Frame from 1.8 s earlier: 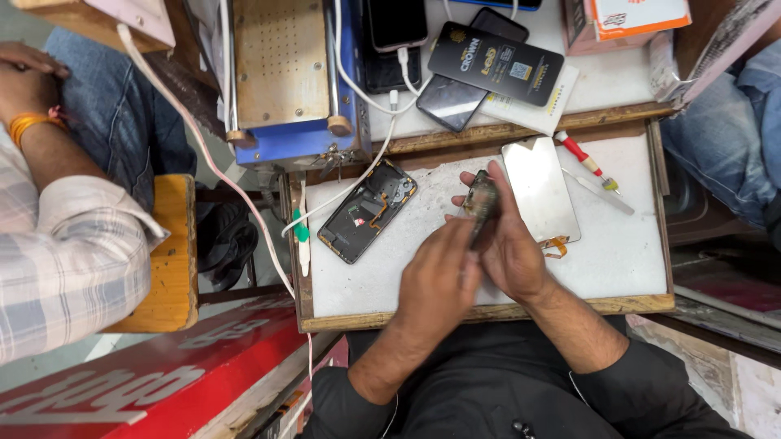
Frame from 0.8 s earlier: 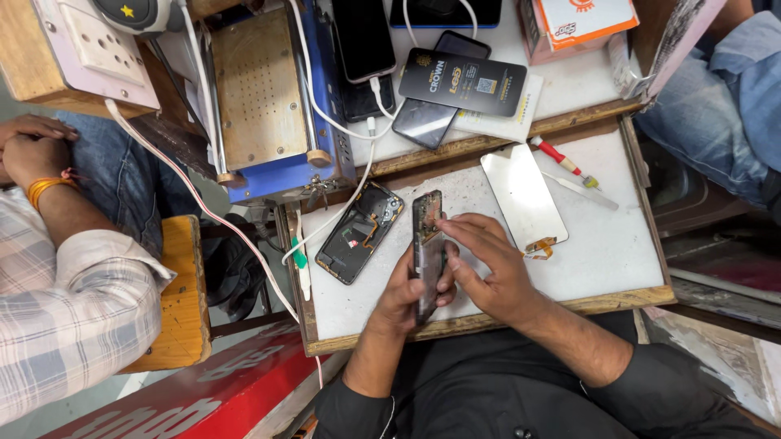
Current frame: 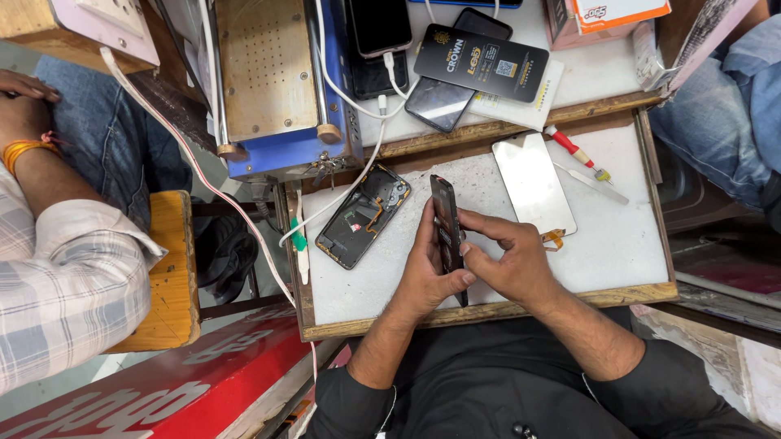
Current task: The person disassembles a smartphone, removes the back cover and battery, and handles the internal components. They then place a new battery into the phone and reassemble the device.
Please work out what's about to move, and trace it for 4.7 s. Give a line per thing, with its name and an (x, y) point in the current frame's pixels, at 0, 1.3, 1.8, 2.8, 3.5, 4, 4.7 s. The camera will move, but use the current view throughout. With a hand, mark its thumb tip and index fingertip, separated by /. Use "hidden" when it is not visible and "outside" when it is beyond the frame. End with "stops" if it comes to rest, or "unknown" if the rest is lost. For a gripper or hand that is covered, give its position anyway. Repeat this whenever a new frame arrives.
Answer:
opened phone with Moxie-printed screen: (448, 239) (455, 237) (459, 237) stops
left hand: (470, 279)/(435, 199) (479, 278)/(437, 197) (495, 277)/(442, 194) (501, 275)/(442, 193) (502, 274)/(440, 194) (502, 273)/(440, 194) (494, 271)/(450, 195)
right hand: (467, 248)/(458, 213) (477, 241)/(469, 213) (483, 234)/(473, 207) (486, 239)/(476, 213) (490, 238)/(477, 215) (491, 237)/(478, 214) (487, 242)/(477, 213)

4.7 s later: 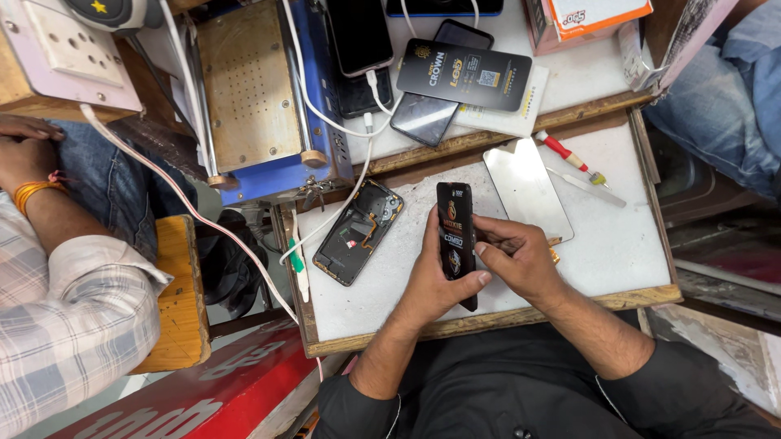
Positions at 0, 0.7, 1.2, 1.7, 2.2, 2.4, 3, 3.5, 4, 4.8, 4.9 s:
opened phone with Moxie-printed screen: (458, 244) (457, 243) (478, 215) (469, 231) (444, 253) (466, 241) (482, 229) (494, 224) (496, 223) (490, 226) (488, 233)
left hand: (487, 278)/(443, 202) (495, 277)/(433, 202) (441, 266)/(424, 227) (428, 269)/(434, 255) (410, 264)/(417, 254) (410, 266)/(419, 256) (411, 264)/(421, 255) (414, 265)/(424, 255) outside (434, 424)/(435, 406) (433, 420)/(434, 403)
right hand: (482, 247)/(471, 218) (487, 234)/(474, 216) (511, 193)/(464, 191) (484, 260)/(472, 225) (444, 293)/(452, 226) (492, 224)/(443, 215) (517, 204)/(461, 206) (531, 198)/(469, 196) (537, 197)/(484, 194) (529, 202)/(468, 194) (525, 204)/(467, 197)

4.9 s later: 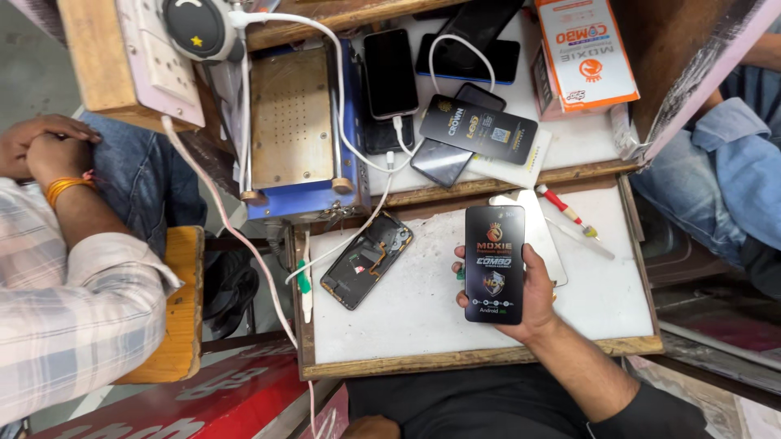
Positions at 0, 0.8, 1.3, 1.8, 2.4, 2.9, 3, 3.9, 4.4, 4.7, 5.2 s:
opened phone with Moxie-printed screen: (494, 265) (484, 266) (517, 289) stops
black Crown card with green reverse: (478, 129) (478, 129) (501, 115) (546, 81) (609, 61) stops
dark blue smartphone: (449, 150) (449, 150) (449, 150) (449, 150) (449, 150) (475, 131) (450, 206) (409, 296) (445, 292) (454, 283) (451, 288)
glossy blue phone back cover: hidden hidden hidden hidden hidden hidden hidden (407, 298) (445, 290) (456, 281) (452, 286)
left hand: outside/(429, 435) (417, 242)/(404, 211) (483, 143)/(517, 92) (507, 91)/(506, 84) (521, 69)/(509, 37) (482, 172)/(476, 110) (457, 233)/(449, 186) (401, 296)/(410, 270) (458, 293)/(450, 247) (467, 296)/(455, 245) (462, 292)/(446, 248)
right hand: (529, 239)/(475, 230) (513, 240)/(462, 237) (550, 266)/(495, 258) stops

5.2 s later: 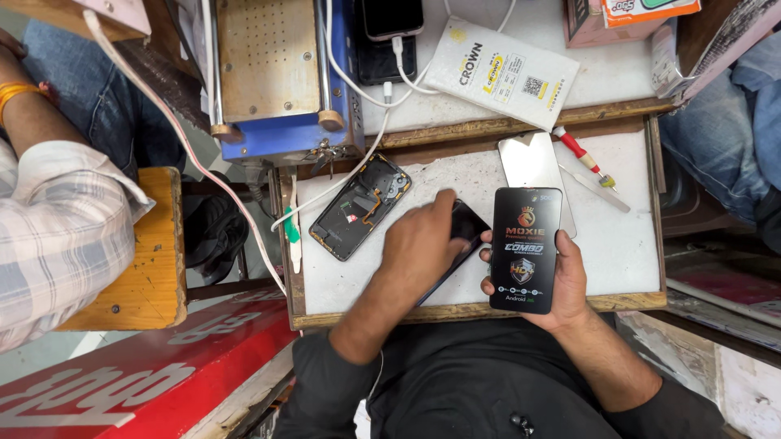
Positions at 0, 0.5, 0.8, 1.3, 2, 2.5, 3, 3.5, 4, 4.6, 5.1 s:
opened phone with Moxie-printed screen: (526, 250) (522, 248) (523, 249) (524, 246) (515, 245) (549, 237) (498, 239) (522, 229) (514, 221) (511, 226) (513, 228)
dark blue smartphone: (450, 244) (430, 241) (428, 247) (427, 248) (433, 241) (422, 254) (441, 233) (458, 237) (453, 238) (450, 247) (447, 244)
glossy blue phone back cover: (453, 241) (432, 242) (430, 250) (426, 247) (433, 242) (424, 271) (433, 235) (453, 237) (445, 233) (437, 223) (430, 219)
left hand: (463, 249)/(449, 201) (424, 284)/(408, 234) (410, 278)/(394, 255) (396, 261)/(386, 251) (398, 252)/(386, 253) (397, 273)/(403, 265) (432, 259)/(438, 237) (448, 225)/(442, 197) (450, 213)/(448, 209) (446, 205)/(443, 209) (444, 199)/(441, 203)
right hand: (567, 228)/(503, 217) (564, 229)/(501, 216) (563, 228)/(501, 217) (565, 225)/(503, 217) (554, 223)/(492, 214) (596, 217)/(527, 211) (543, 218)/(471, 212) (567, 207)/(496, 196) (557, 195)/(491, 180) (549, 198)/(490, 182) (553, 202)/(493, 183)

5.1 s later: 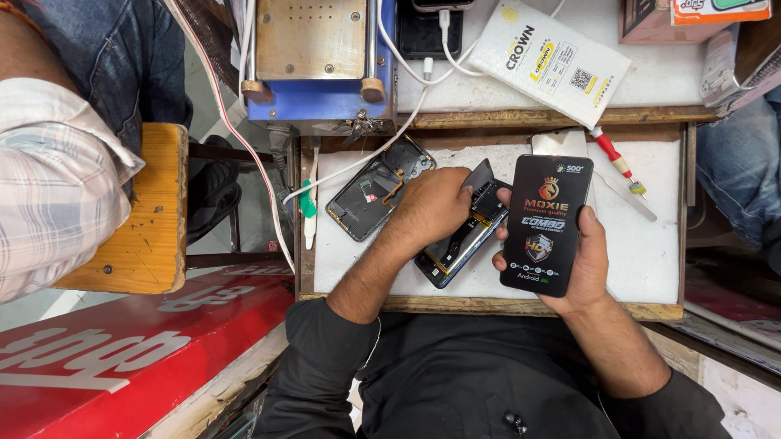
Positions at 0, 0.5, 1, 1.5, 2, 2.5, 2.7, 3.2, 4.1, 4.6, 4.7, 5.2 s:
opened phone with Moxie-printed screen: (544, 226) (547, 228) (549, 230) (547, 232) (549, 235) (545, 242) (546, 245) (546, 238) (556, 247) (552, 248) (554, 247) (529, 241)
dark blue smartphone: (464, 237) (464, 237) (464, 237) (464, 237) (464, 237) (464, 237) (464, 237) (464, 237) (470, 224) (537, 44) outside (553, 15)
glossy blue phone back cover: (451, 207) (449, 205) (448, 203) (447, 202) (443, 203) (440, 204) (441, 204) (430, 206) (476, 224) (542, 44) outside (553, 15)
left hand: (470, 189)/(464, 192) (468, 185)/(463, 192) (465, 183)/(460, 184) (462, 180)/(460, 183) (457, 181)/(461, 185) (453, 180)/(465, 177) (460, 183)/(462, 165) (404, 235)/(403, 236) (469, 268)/(459, 223) (528, 94)/(508, 37) (558, 54)/(543, 0) (483, 267)/(484, 257)
right hand: (593, 203)/(526, 177) (596, 208)/(530, 181) (597, 210)/(531, 183) (596, 212)/(533, 185) (597, 216)/(533, 190) (594, 222)/(525, 199) (594, 225)/(523, 204) (595, 221)/(527, 201) (607, 234)/(542, 215) (605, 233)/(539, 207) (606, 232)/(540, 205) (578, 223)/(508, 206)

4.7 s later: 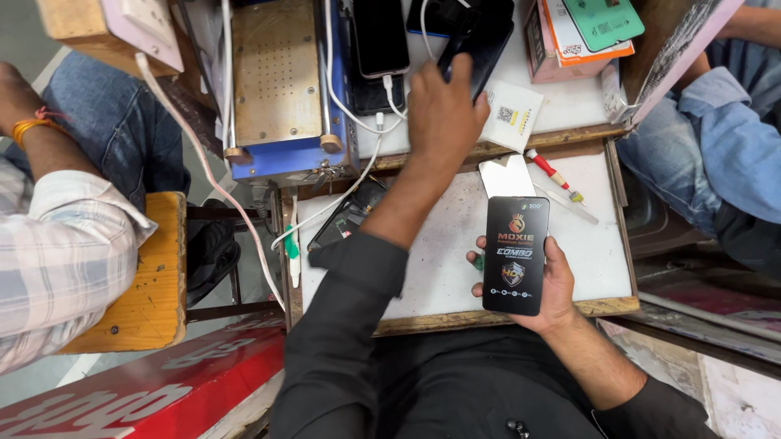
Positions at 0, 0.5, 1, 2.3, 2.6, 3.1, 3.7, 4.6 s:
opened phone with Moxie-printed screen: (515, 255) (492, 253) (470, 250) (471, 255) (472, 260) (476, 265) (454, 243) (469, 256)
dark blue smartphone: (475, 49) (463, 68) stops
glossy blue phone back cover: (475, 49) (463, 68) stops
left hand: (486, 96)/(463, 58) (453, 281)/(455, 272) (442, 283)/(459, 281) (445, 291)/(456, 289) (446, 292)/(460, 288) (446, 292)/(461, 292) (441, 293)/(433, 278) (466, 239)/(462, 229)
right hand: (555, 235)/(498, 220) (529, 231)/(470, 225) (508, 229)/(443, 232) (507, 233)/(445, 233) (505, 238)/(445, 234) (510, 250)/(447, 234) (466, 265)/(467, 209) (502, 239)/(452, 242)

